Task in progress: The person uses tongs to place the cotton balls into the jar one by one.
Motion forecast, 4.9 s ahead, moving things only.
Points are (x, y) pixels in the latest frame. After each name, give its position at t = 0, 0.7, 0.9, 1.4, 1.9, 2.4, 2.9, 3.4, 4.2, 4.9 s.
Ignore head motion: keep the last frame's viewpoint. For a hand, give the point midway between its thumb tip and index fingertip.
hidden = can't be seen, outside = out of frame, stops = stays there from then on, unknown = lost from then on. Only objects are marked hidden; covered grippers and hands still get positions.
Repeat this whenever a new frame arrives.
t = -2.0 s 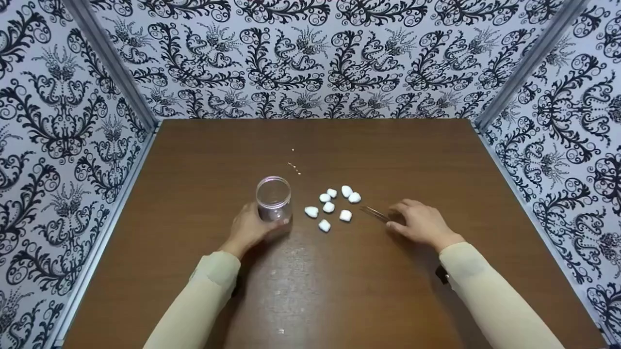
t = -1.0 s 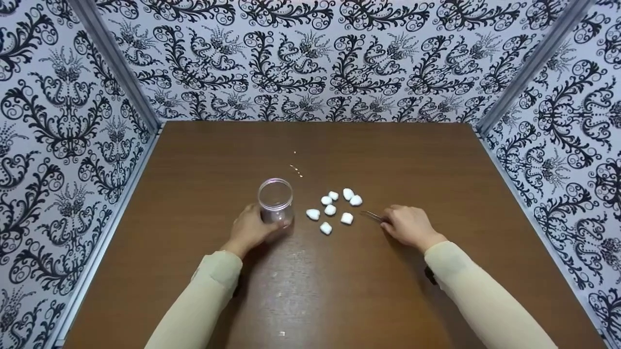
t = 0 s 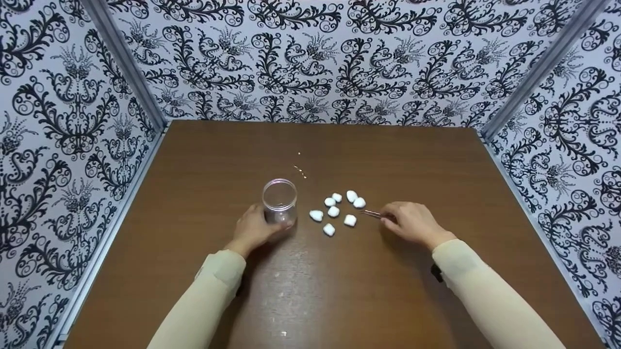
metal tweezers: (376, 214) (371, 215) (368, 216) (365, 218) (366, 218) (366, 219) (366, 218) (371, 207) (307, 182) (309, 189)
white cotton ball: (350, 220) (350, 220) (350, 220) (350, 220) (350, 220) (350, 221) (352, 220) (354, 210) (291, 187) (291, 197)
right hand: (383, 221) (378, 221) (376, 220) (375, 222) (375, 223) (373, 223) (376, 222) (379, 212) (318, 187) (322, 193)

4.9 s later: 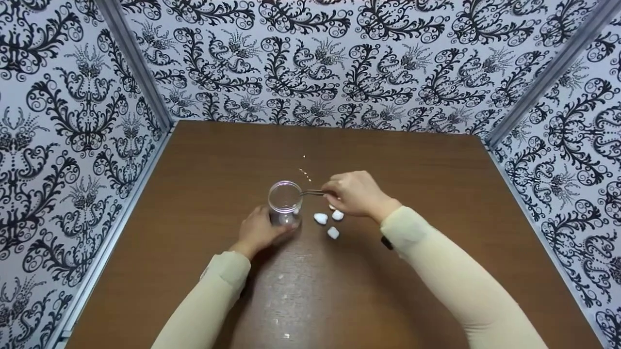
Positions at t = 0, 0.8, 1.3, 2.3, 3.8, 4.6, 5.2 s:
metal tweezers: (315, 192) (380, 208) (379, 205) (377, 207) (376, 205) (338, 184) (308, 193)
white cotton ball: (364, 207) (364, 207) (364, 207) (364, 207) (362, 206) (322, 185) (289, 206)
right hand: (327, 196) (389, 213) (386, 210) (385, 213) (384, 210) (349, 189) (318, 198)

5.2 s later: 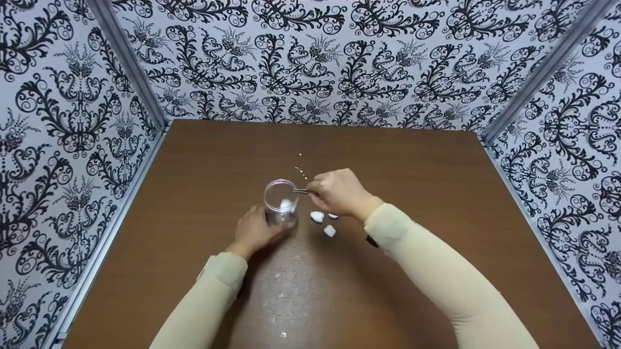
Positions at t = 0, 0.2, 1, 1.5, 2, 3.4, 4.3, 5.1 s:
metal tweezers: (304, 191) (308, 189) (366, 199) stops
white cotton ball: (285, 205) (281, 219) stops
right hand: (313, 196) (319, 193) (373, 204) stops

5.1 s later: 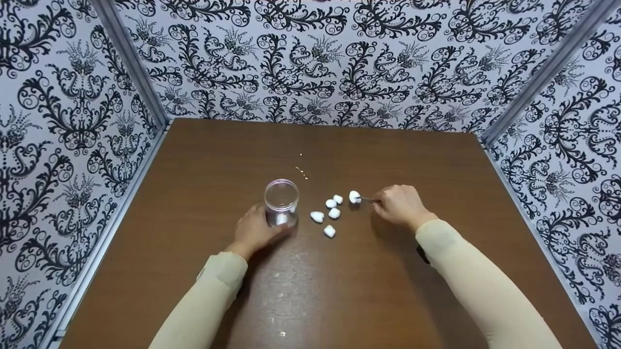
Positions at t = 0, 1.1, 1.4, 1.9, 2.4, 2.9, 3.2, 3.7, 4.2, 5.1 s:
metal tweezers: (369, 200) (314, 184) (303, 192) (318, 189) (352, 195) (358, 199) (361, 200) (363, 200) (356, 198) (350, 200)
white cotton ball: (354, 197) (298, 182) (287, 191) (291, 217) stops
right hand: (376, 204) (326, 190) (315, 197) (330, 195) (360, 201) (366, 204) (369, 205) (371, 206) (365, 205) (362, 207)

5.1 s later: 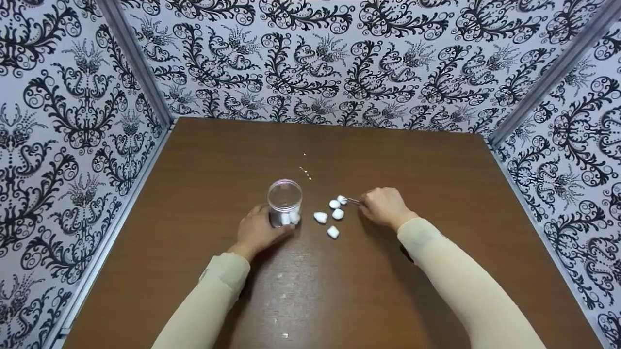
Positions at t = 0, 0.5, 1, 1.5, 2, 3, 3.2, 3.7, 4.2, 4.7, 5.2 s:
metal tweezers: (354, 201) (357, 200) (361, 201) (358, 205) (359, 204) (340, 189) (328, 186) (308, 193) (319, 190) (348, 196) (352, 201)
white cotton ball: (342, 200) (344, 200) (347, 203) (346, 203) (348, 203) (326, 187) (312, 184) (293, 192) (288, 205) stops
right hand: (366, 208) (370, 207) (372, 208) (370, 211) (370, 209) (351, 195) (339, 192) (321, 198) (330, 196) (357, 201) (366, 209)

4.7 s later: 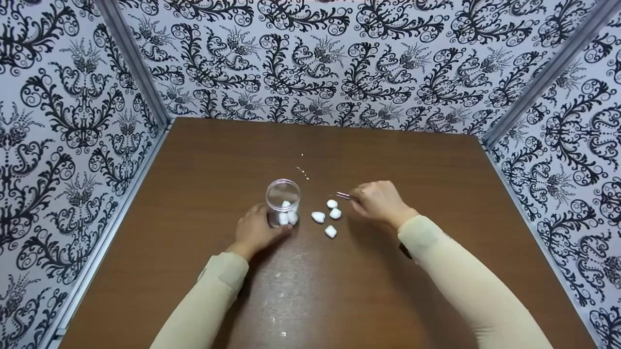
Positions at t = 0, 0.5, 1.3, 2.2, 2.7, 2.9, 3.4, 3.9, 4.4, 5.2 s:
metal tweezers: (345, 196) (349, 201) (345, 204) (347, 202) (350, 201) (351, 200) (342, 190) (316, 181) (307, 192) (349, 202)
white cotton ball: (332, 204) (332, 204) (332, 204) (333, 202) (337, 201) (337, 199) (328, 190) (299, 181) hidden hidden
right hand: (355, 201) (364, 208) (359, 210) (361, 209) (364, 206) (363, 205) (355, 196) (328, 188) (319, 198) (360, 207)

